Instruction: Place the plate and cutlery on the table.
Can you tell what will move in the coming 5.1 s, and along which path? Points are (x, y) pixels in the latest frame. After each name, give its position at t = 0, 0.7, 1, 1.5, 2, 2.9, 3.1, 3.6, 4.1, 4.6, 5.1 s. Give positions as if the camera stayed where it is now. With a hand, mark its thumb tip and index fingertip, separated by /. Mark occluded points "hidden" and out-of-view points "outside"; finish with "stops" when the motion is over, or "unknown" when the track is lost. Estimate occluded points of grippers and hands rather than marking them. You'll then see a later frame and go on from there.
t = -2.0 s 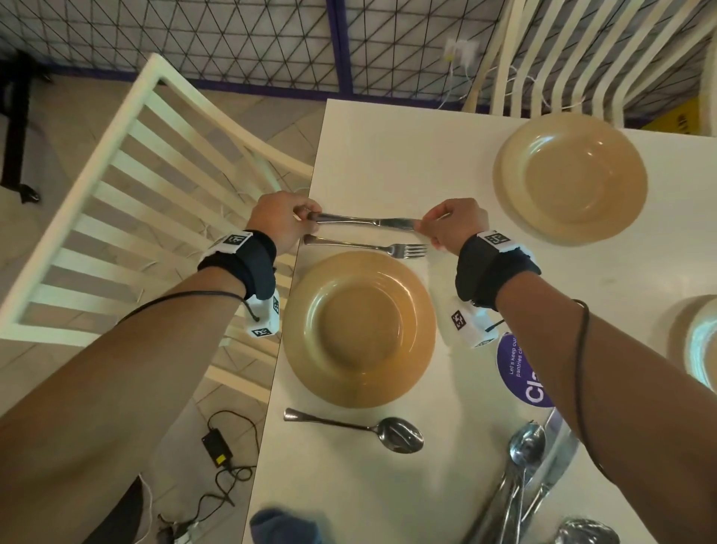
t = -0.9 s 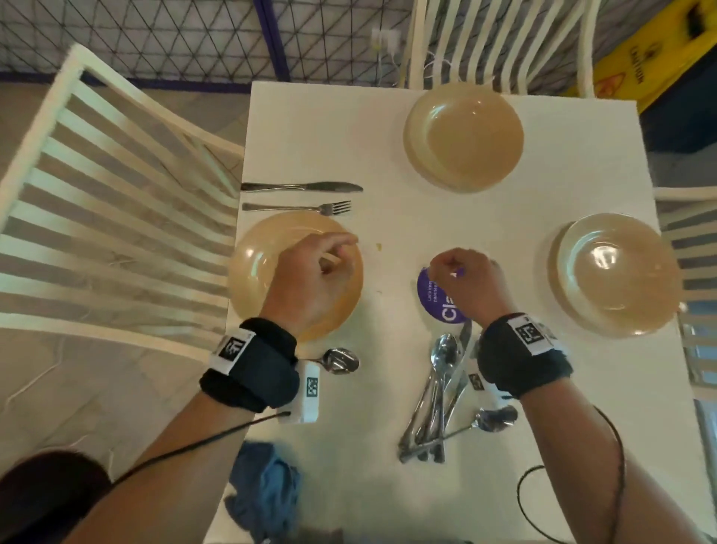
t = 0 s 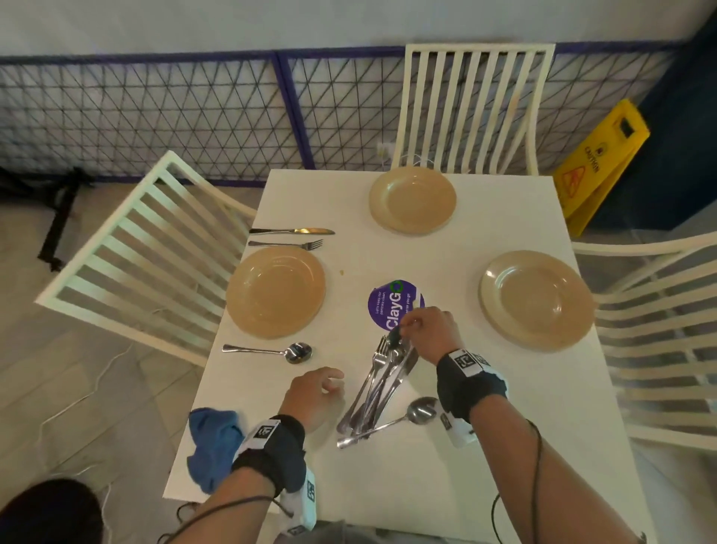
steel spoon: (383, 376) (362, 323) (346, 278) (350, 207) (356, 191) (356, 195) stops
steel fork: hidden hidden hidden hidden hidden hidden hidden (374, 375) (374, 379) (371, 348) (376, 316)
left hand: (339, 386)/(346, 377) (328, 296)/(328, 295) (343, 251)/(335, 226) (351, 213)/(354, 195) (354, 204)/(360, 190) (357, 194)/(357, 186) (357, 192)/(360, 185) (367, 348)/(376, 355) (364, 407)/(367, 392) (353, 374)/(362, 372) (354, 281)/(358, 260)
right hand: (409, 328)/(400, 329) (403, 363)/(405, 353) (352, 322)/(355, 321) (347, 233)/(353, 238) (349, 221)/(346, 220) (355, 230)/(359, 228) (363, 244)/(362, 243) (392, 351)/(393, 342) (390, 347)/(388, 330) (415, 311)/(416, 305) (394, 372)/(392, 366)

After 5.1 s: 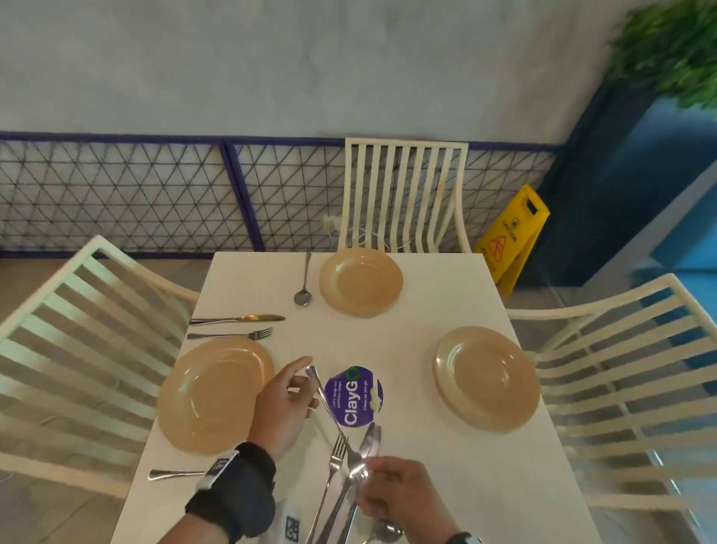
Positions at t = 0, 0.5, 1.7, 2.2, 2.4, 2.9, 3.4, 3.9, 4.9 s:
steel fork: (336, 421) (409, 322) (410, 284) (418, 277) stops
steel table knife: (348, 475) (348, 475) (348, 475) (348, 475) (348, 475) (348, 475) (355, 463) (358, 432) (451, 340)
left hand: (311, 383)/(313, 358) (413, 323)/(408, 298) (412, 277)/(411, 275) (436, 264)/(430, 252) (425, 288)/(424, 280) (350, 471)/(353, 474) (337, 492)/(334, 471) (359, 457)/(354, 450) (438, 379)/(445, 364)
right hand: (360, 489)/(356, 480) (410, 362)/(408, 359) (421, 302)/(419, 298) (429, 300)/(430, 300) (427, 317)/(426, 316) (383, 435)/(387, 427) (380, 453)/(384, 445) (376, 417)/(375, 426) (469, 305)/(473, 307)

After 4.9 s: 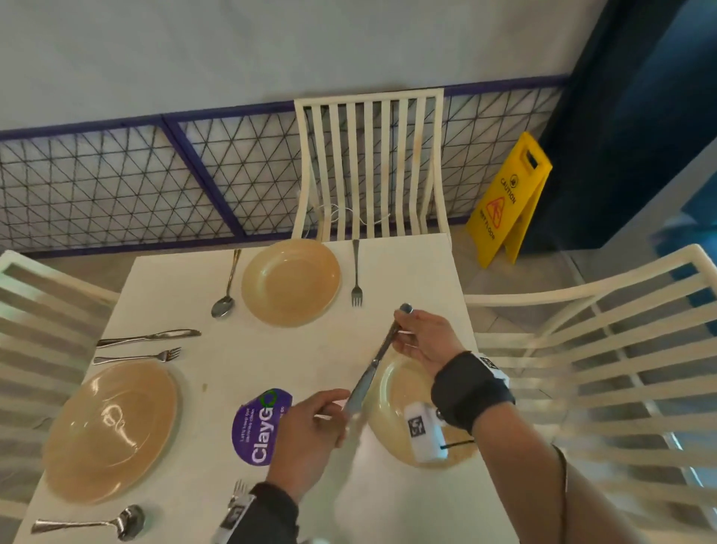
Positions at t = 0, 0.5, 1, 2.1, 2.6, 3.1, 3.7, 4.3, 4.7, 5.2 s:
steel table knife: (378, 359) (384, 278) (379, 271) stops
steel spoon: outside outside outside outside outside outside outside (283, 517) (327, 444) (329, 397)
round tan plate: (420, 406) (420, 406) (420, 406) (420, 406) (420, 406) (420, 406) (420, 406) (420, 406) (420, 406) (427, 389)
left hand: (339, 422)/(350, 401) (389, 308)/(388, 293) (387, 297)/(390, 291) (386, 301)/(384, 293) (325, 364)/(330, 348) (211, 528)/(219, 501) outside (244, 533)/(220, 473) (338, 477)/(337, 460) (313, 446)/(330, 442)
right hand: (394, 317)/(398, 321) (374, 283)/(381, 290) (369, 276)/(382, 271) (379, 274)/(386, 267) (378, 320)/(381, 312) (299, 539)/(306, 520) outside outside (341, 528)/(350, 511) (407, 451)/(410, 438)

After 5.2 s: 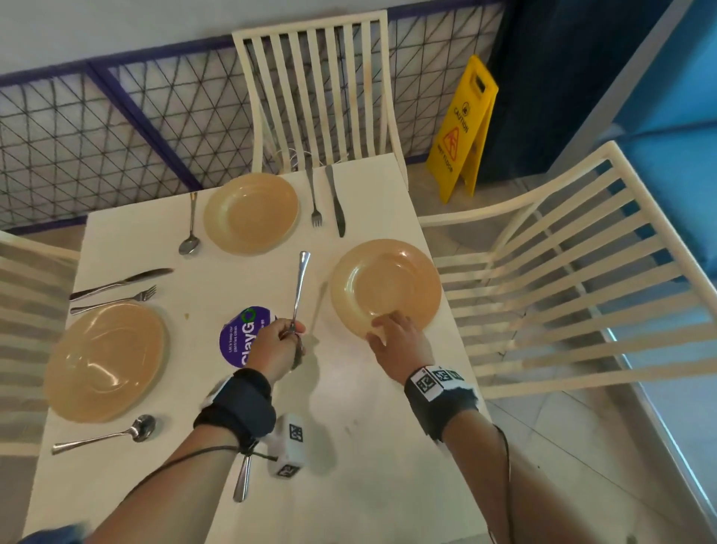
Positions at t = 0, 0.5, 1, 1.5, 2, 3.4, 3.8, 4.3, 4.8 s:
steel spoon: (298, 303) (309, 291) (347, 254) (378, 246) stops
round tan plate: (385, 289) (390, 313) (392, 315) (392, 315) (392, 315) (393, 308) stops
steel fork: (220, 444) (220, 444) (220, 444) (220, 444) (220, 444) (220, 444) (221, 449) (223, 455) (272, 401)
left hand: (288, 341)/(302, 336) (308, 302)/(308, 310) (341, 260)/(348, 257) (370, 248)/(377, 245) (354, 258)/(354, 241) (350, 329)/(346, 308) (247, 368)/(247, 347) (229, 397)/(234, 395) (229, 366)/(234, 362)
right hand: (369, 334)/(372, 326) (375, 372)/(383, 350) (392, 287)/(393, 275) (409, 245)/(401, 240) (411, 240)/(408, 239) (447, 312)/(449, 302) (377, 358)/(373, 349) (262, 456)/(268, 446) (282, 445)/(276, 451)

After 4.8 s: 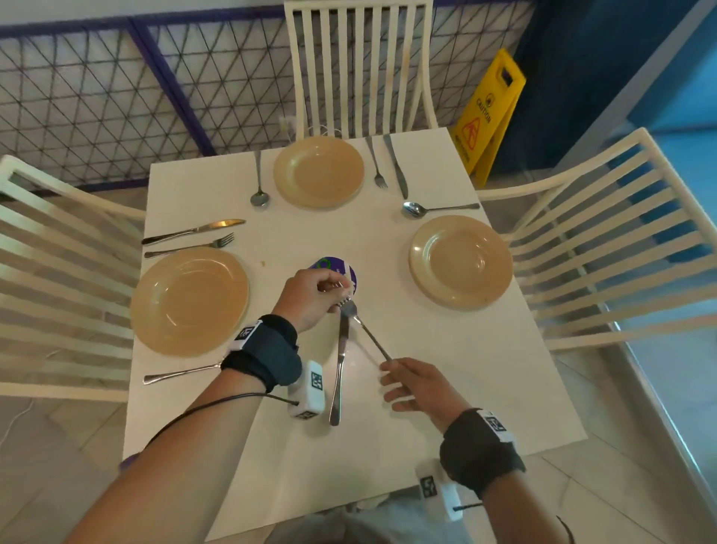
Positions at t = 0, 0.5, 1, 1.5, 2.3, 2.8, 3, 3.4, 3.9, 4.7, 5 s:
steel fork: (367, 332) (472, 338) (486, 319) stops
steel table knife: (341, 361) (341, 361) (341, 361) (341, 361) (344, 312) (338, 320) (332, 376) (366, 344) (448, 362) (475, 347) (476, 343)
left hand: (341, 293)/(347, 289) (429, 341)/(432, 337) (450, 327)/(452, 320) (450, 324)/(456, 317) (361, 312)/(352, 309) (345, 341)/(333, 328) (340, 346)/(332, 331) (356, 330)/(341, 293) (419, 374)/(427, 360) (453, 353)/(457, 345) (454, 352)/(454, 341)
right hand: (389, 365)/(380, 372) (502, 339)/(506, 335) (512, 318)/(515, 310) (517, 318)/(514, 312) (468, 340)/(467, 330) (379, 387)/(381, 381) (368, 392)/(371, 385) (402, 380)/(398, 383) (493, 363)/(497, 360) (519, 341)/(517, 338) (517, 338)/(514, 332)

